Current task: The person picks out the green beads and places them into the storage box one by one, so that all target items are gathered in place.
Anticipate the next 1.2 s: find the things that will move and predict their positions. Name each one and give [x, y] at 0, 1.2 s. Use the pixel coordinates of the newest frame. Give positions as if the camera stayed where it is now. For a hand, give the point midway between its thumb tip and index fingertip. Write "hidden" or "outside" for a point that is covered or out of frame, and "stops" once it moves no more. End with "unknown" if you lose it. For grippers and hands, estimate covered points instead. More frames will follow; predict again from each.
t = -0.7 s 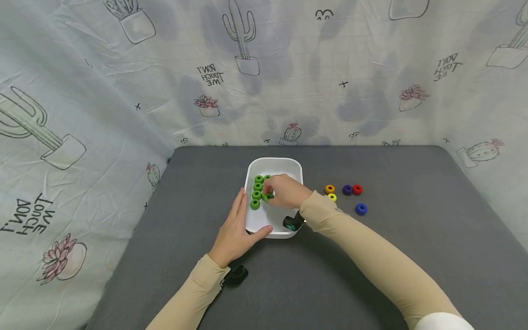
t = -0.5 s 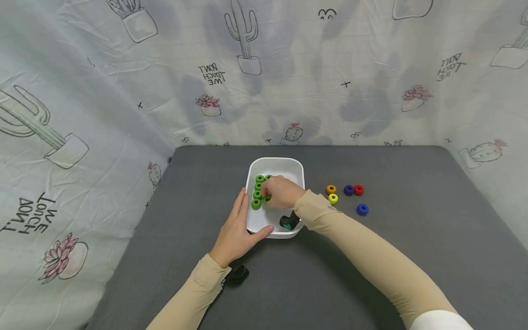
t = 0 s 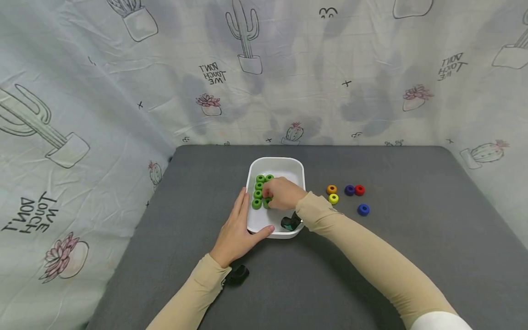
right hand: [265, 202] [296, 170]

